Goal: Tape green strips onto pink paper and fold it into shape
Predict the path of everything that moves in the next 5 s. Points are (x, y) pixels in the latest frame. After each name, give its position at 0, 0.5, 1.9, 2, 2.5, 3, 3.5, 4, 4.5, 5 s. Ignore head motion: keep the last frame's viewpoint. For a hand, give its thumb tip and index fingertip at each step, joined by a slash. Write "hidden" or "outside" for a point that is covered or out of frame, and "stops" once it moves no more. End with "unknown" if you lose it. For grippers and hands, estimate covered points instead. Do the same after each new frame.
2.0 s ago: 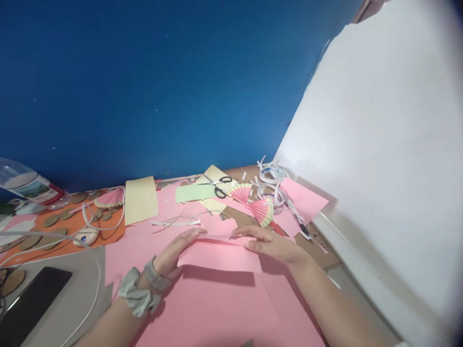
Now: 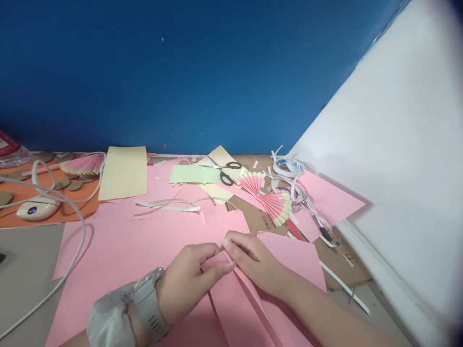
folded pink paper sheet: (240, 304) (244, 307) (237, 296) (237, 297) (237, 297) (235, 296) (234, 293) (227, 280) (224, 276) (222, 272)
left hand: (233, 258)/(217, 274) (228, 268)/(224, 280) (225, 245)/(218, 262) (225, 245)/(223, 259) (225, 245)/(226, 259) (226, 244)/(230, 253) (221, 239)/(223, 250) (210, 229)/(208, 243) (209, 227)/(204, 245) (204, 223)/(202, 214)
right hand: (225, 241)/(240, 257) (236, 252)/(243, 268) (228, 236)/(241, 252) (228, 236)/(242, 252) (228, 236)/(242, 252) (229, 233)/(240, 251) (222, 242)/(245, 253) (222, 241)/(242, 254) (220, 243)/(242, 252) (223, 238)/(245, 251)

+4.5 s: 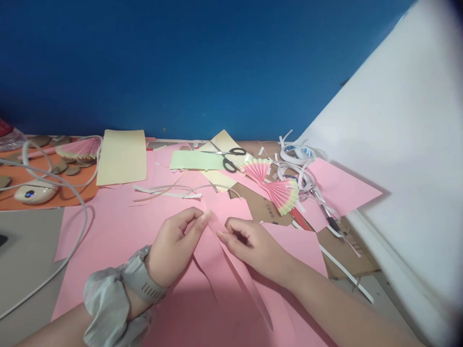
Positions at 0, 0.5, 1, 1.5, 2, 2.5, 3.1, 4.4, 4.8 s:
folded pink paper sheet: (224, 263) (222, 259) (218, 249) (218, 252) (218, 249) (218, 247) (219, 254) (215, 250) (214, 250)
left hand: (210, 213)/(204, 232) (204, 209)/(203, 200) (211, 219)/(208, 238) (218, 230)/(226, 217) (216, 224)/(230, 214) (222, 230)/(223, 239) (222, 225)/(229, 222) (215, 226)/(221, 216) (215, 226)/(226, 217)
right hand: (220, 230)/(244, 240) (225, 225)/(247, 238) (232, 218)/(242, 241) (227, 224)/(240, 243) (225, 223)/(244, 244) (225, 223)/(246, 244) (227, 222)/(241, 244) (222, 231)/(232, 251) (221, 231)/(232, 252)

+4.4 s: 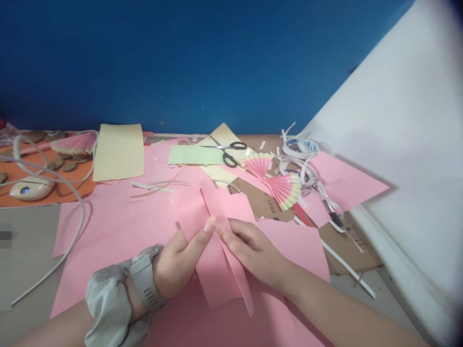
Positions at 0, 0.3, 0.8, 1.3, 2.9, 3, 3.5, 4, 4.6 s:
folded pink paper sheet: (214, 246) (213, 246) (218, 253) (216, 249) (189, 198) (193, 196) (192, 190) (197, 189) (199, 187)
left hand: (214, 222)/(221, 212) (214, 222)/(225, 213) (215, 227)/(225, 214) (214, 227)/(223, 213) (200, 209)/(193, 247) (204, 209)/(201, 247) (216, 215)/(213, 243) (219, 218)/(216, 245) (221, 221)/(219, 239)
right hand: (221, 227)/(231, 247) (220, 227)/(231, 248) (223, 224)/(237, 241) (220, 226)/(239, 242) (216, 231)/(215, 243) (217, 228)/(216, 241) (217, 228)/(213, 237) (216, 228)/(233, 258) (221, 222)/(235, 258)

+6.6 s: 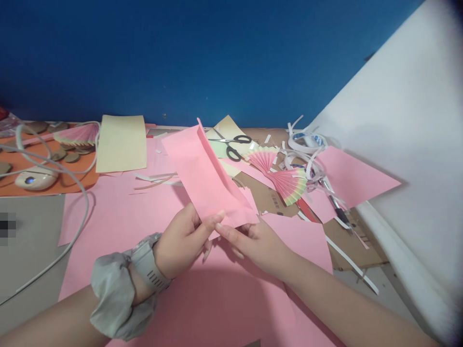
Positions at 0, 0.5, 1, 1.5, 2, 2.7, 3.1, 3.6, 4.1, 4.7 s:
folded pink paper sheet: (208, 179) (207, 179) (207, 179) (206, 179) (208, 181) (208, 180) (204, 180) (204, 182) (208, 187) (215, 194)
left hand: (225, 214)/(213, 239) (226, 217)/(210, 241) (225, 213)/(214, 243) (225, 211)/(215, 240) (225, 212)/(209, 245) (225, 209)/(222, 228) (225, 212)/(205, 250) (225, 215)/(214, 242) (230, 216)/(211, 249) (228, 225)/(206, 256)
right hand: (219, 223)/(241, 251) (220, 220)/(242, 254) (218, 226)/(228, 248) (218, 227)/(218, 243) (217, 227)/(240, 252) (221, 224)/(238, 249) (232, 209)/(241, 236) (245, 207)/(244, 230) (248, 204)/(256, 225) (232, 213)/(256, 220)

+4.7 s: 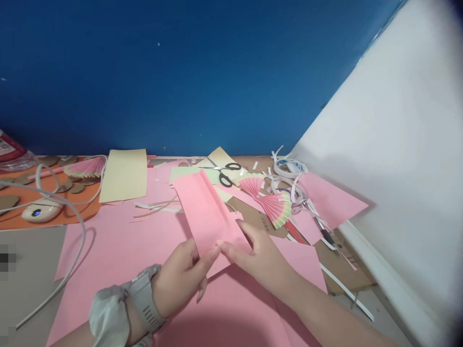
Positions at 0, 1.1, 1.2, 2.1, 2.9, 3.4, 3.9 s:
folded pink paper sheet: (209, 221) (206, 211) (204, 210) (206, 214) (213, 216) (217, 213) (213, 216)
left hand: (221, 251)/(201, 284) (218, 243)/(212, 253) (217, 243)/(213, 251) (220, 242)/(219, 252) (223, 249)/(228, 247) (221, 248)/(223, 255) (219, 248)/(210, 265)
right hand: (224, 239)/(246, 245) (235, 229)/(249, 250) (235, 230)/(249, 250) (244, 231)/(238, 263) (221, 249)/(215, 265) (221, 247)/(215, 263) (220, 249)/(216, 260)

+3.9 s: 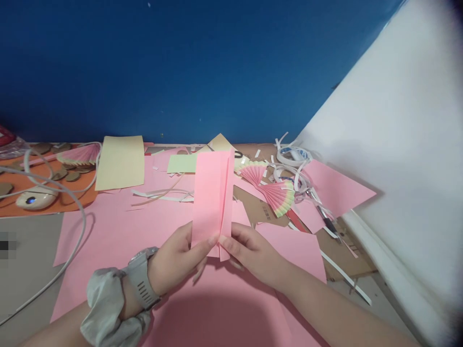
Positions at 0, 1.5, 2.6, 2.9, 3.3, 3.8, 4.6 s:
folded pink paper sheet: (213, 203) (220, 194) (223, 192) (221, 192) (222, 198) (225, 194) (227, 194)
left hand: (218, 236)/(209, 252) (224, 242)/(223, 277) (222, 242)/(218, 274) (227, 247)/(219, 279) (229, 249)/(216, 283) (225, 242)/(224, 278) (222, 238)/(223, 288)
right hand: (219, 237)/(215, 248) (225, 230)/(224, 246) (223, 232)/(223, 246) (221, 234)/(225, 248) (226, 229)/(225, 248) (225, 229)/(224, 246) (226, 230)/(227, 245)

